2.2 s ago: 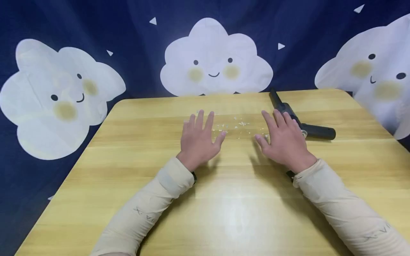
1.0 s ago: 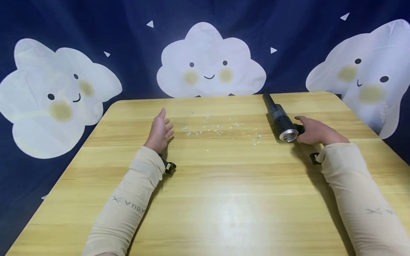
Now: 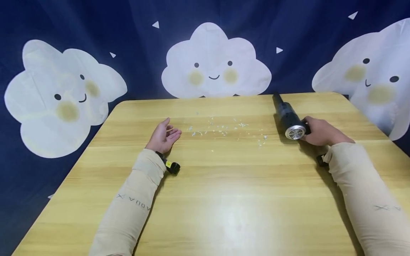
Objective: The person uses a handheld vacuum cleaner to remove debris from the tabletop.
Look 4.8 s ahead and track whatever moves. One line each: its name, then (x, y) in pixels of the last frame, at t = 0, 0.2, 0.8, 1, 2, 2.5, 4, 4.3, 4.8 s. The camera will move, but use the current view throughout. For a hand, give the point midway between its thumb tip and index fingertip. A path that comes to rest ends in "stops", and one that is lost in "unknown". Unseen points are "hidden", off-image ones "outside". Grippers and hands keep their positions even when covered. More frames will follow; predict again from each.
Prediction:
black handheld vacuum cleaner: (291, 122) (294, 113) (307, 81) (312, 75) (308, 76) (309, 77) (308, 81) (306, 83) (301, 86)
right hand: (301, 131) (301, 126) (302, 93) (302, 89) (297, 88) (299, 89) (300, 88) (298, 91) (295, 95)

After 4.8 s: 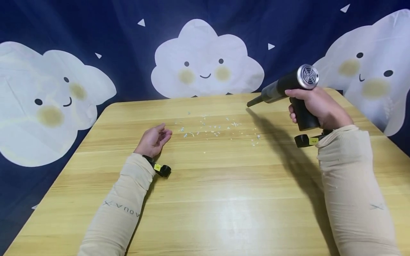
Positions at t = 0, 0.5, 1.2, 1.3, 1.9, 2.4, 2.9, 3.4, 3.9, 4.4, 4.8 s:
black handheld vacuum cleaner: (291, 84) (288, 86) (286, 87) (286, 87) (284, 84) (272, 84) (262, 79) (245, 88) (232, 96) (221, 106) (218, 109)
right hand: (286, 94) (284, 95) (282, 96) (282, 95) (277, 96) (266, 97) (258, 92) (243, 103) (233, 111) (224, 116) (222, 118)

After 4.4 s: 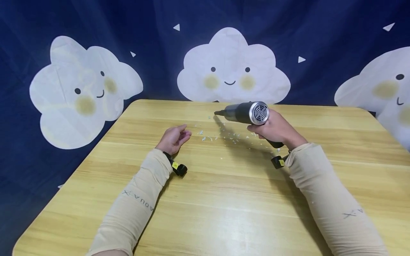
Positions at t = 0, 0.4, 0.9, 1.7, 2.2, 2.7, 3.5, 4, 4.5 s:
black handheld vacuum cleaner: (246, 113) (242, 116) (241, 117) (242, 116) (243, 116) (242, 117) (237, 120) stops
right hand: (248, 123) (245, 125) (245, 127) (246, 127) (246, 125) (245, 129) (241, 134) stops

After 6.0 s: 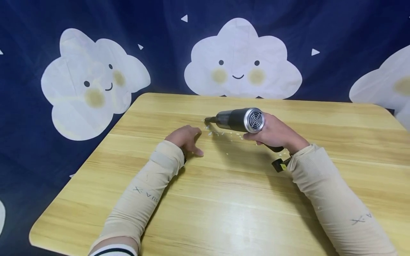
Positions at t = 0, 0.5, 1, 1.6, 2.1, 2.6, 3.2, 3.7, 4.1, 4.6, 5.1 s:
black handheld vacuum cleaner: (239, 119) (238, 120) (237, 120) (243, 113) (266, 95) (274, 99) (274, 102) (273, 102) (273, 102) (270, 103) (266, 108)
right hand: (243, 129) (242, 128) (242, 128) (245, 124) (262, 109) (272, 113) (273, 114) (273, 115) (272, 114) (270, 115) (270, 121)

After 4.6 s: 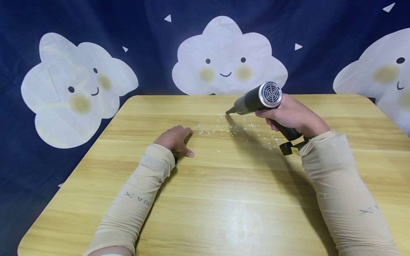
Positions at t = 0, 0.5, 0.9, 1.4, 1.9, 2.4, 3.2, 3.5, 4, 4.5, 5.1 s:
black handheld vacuum cleaner: (256, 99) (251, 104) (250, 104) (247, 107) (245, 108) (245, 108) (244, 109) (244, 109) (246, 108) (249, 106) (245, 109)
right hand: (256, 111) (257, 117) (256, 113) (250, 111) (250, 115) (249, 116) (248, 116) (248, 116) (249, 113) (252, 114) (250, 116)

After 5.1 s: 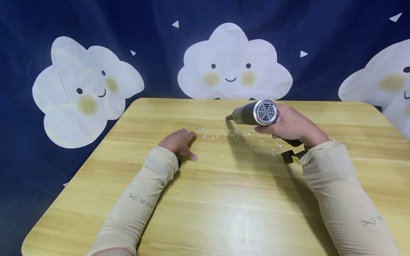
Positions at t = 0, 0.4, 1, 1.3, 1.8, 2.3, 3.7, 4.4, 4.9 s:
black handheld vacuum cleaner: (250, 114) (249, 114) (248, 114) (249, 114) (248, 116) (246, 121) (251, 118) (265, 105) (269, 107)
right hand: (255, 121) (255, 123) (254, 123) (254, 122) (255, 122) (253, 125) (257, 122) (266, 116) (270, 119)

